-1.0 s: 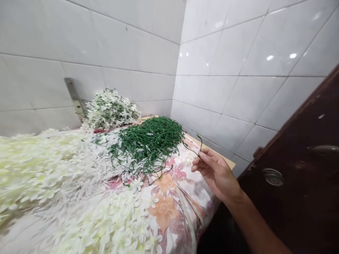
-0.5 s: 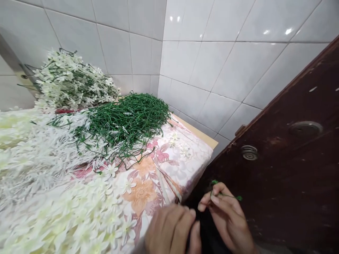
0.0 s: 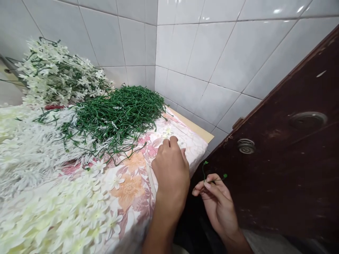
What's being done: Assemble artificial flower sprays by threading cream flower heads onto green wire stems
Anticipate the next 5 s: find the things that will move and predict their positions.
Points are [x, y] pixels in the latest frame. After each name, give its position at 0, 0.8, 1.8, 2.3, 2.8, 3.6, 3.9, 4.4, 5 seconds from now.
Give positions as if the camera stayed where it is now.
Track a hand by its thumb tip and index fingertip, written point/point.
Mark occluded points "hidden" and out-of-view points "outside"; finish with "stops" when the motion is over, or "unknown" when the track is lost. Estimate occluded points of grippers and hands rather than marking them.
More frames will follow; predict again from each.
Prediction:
green forked wire stem: [209, 181] [224, 190] [143, 241] [143, 240] [152, 233] outside outside outside outside
cream flower head: hidden [176, 174] [123, 247] [120, 243] outside [121, 253] outside hidden outside
left hand: [180, 149]/[177, 143] [172, 171]/[171, 172] [114, 243]/[124, 251] [132, 241]/[130, 234] [117, 249]/outside outside outside unknown
right hand: [204, 182]/[208, 181] [219, 189]/[221, 192] [133, 237]/[139, 252] [133, 236]/[144, 244] [147, 228]/[146, 227] outside outside outside outside

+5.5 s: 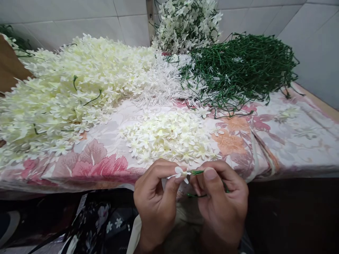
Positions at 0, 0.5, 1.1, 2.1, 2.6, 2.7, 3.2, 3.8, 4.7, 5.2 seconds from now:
green forked wire stem: [201, 174] [197, 172] [196, 173] [199, 175] [195, 180] [195, 180] [193, 179] [196, 179] [192, 183] [190, 186]
cream flower head: [182, 174] [186, 175] [187, 178] [192, 180] [188, 182] [188, 182] [188, 182] [189, 185] [185, 193] [185, 193]
left hand: [179, 171]/[184, 175] [181, 172]/[188, 176] [180, 173]/[188, 177] [182, 173]/[190, 178] [182, 178]/[188, 181] [183, 178]/[188, 183] [182, 177]/[188, 180] [182, 177]/[190, 182] [180, 183]/[187, 185] [185, 183]/[188, 187]
right hand: [204, 169]/[199, 174] [199, 169]/[191, 170] [202, 168]/[194, 181] [204, 167]/[199, 185] [199, 171]/[202, 195] [198, 171]/[200, 195] [199, 171]/[197, 193] [204, 173]/[197, 191] unknown

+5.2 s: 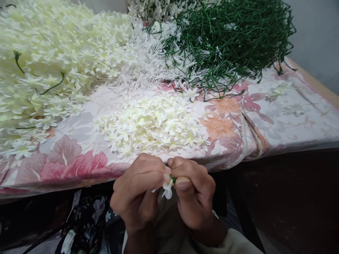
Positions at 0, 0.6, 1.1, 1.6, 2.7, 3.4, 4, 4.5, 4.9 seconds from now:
green forked wire stem: [174, 179] [258, 199] outside outside hidden [204, 64] [192, 89] [189, 99] [185, 101]
cream flower head: [168, 188] [304, 168] outside outside hidden [192, 70] hidden hidden hidden
cream flower head: hidden hidden hidden hidden [268, 83] [178, 76] [169, 79] [170, 83] [168, 90]
left hand: [168, 177]/[171, 181] [196, 181]/[203, 164] [279, 114]/[267, 112] [278, 92]/[271, 96] [272, 88]/[255, 90] [178, 76]/[173, 79] [169, 75]/[170, 80] [172, 81]/[174, 73] [169, 89]/[166, 81]
right hand: [181, 181]/[174, 194] [313, 165]/[282, 182] outside outside unknown

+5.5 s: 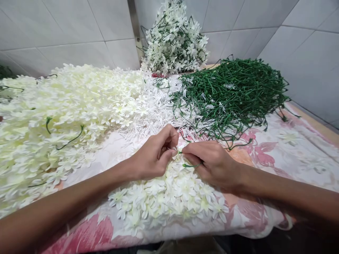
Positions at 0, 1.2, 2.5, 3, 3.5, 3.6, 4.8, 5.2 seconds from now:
green forked wire stem: [190, 164] [200, 158] [170, 53] hidden hidden hidden hidden hidden
cream flower head: [176, 152] [178, 144] hidden hidden hidden hidden hidden hidden
left hand: [176, 153]/[174, 147] [181, 143]/[178, 136] [177, 7]/[169, 25] outside [162, 8]/outside [169, 1]/[168, 4] [214, 17]/[202, 34] [266, 52]/[274, 56]
right hand: [192, 155]/[190, 162] [187, 147]/[182, 146] [197, 132]/[196, 122] unknown

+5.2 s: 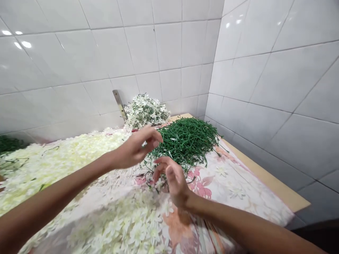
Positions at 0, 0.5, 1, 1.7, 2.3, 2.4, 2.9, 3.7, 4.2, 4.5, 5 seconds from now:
green forked wire stem: hidden [166, 172] hidden hidden [154, 190] [154, 191] [150, 190] [150, 182] [156, 174] [150, 202] [150, 209]
cream flower head: hidden hidden hidden [203, 170] [138, 194] [140, 193] [140, 191] [130, 178] [137, 180] [138, 179] [140, 183]
left hand: [155, 140]/[159, 141] [174, 151]/[178, 143] [215, 182]/[226, 166] [205, 168]/[200, 169] [135, 195]/[133, 197] [137, 195]/[135, 197] [144, 194]/[144, 186] [132, 179]/[130, 182] [136, 182]/[136, 185] [136, 180]/[138, 182] [139, 184]/[140, 186]
right hand: [164, 166]/[153, 165] [158, 169]/[153, 177] unknown

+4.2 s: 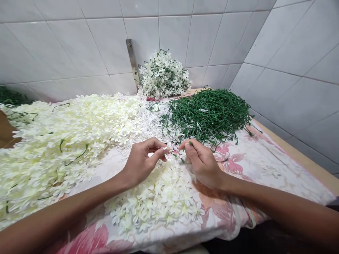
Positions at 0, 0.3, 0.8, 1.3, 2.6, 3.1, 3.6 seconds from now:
green forked wire stem: [190, 145] [183, 171] [183, 177] [185, 179] [181, 181] [184, 183] [183, 185]
cream flower head: [169, 148] [171, 148] [172, 151] [172, 154] [171, 157] stops
left hand: [169, 150]/[167, 153] [168, 149]/[170, 151] [171, 153]/[171, 155] [170, 153]/[171, 156] [162, 161]/[165, 164] [164, 158]/[167, 163] [165, 160]/[167, 165]
right hand: [185, 145]/[180, 150] [180, 148]/[182, 159] [178, 152]/[179, 164] [176, 153]/[181, 166] [174, 159]/[185, 169] stops

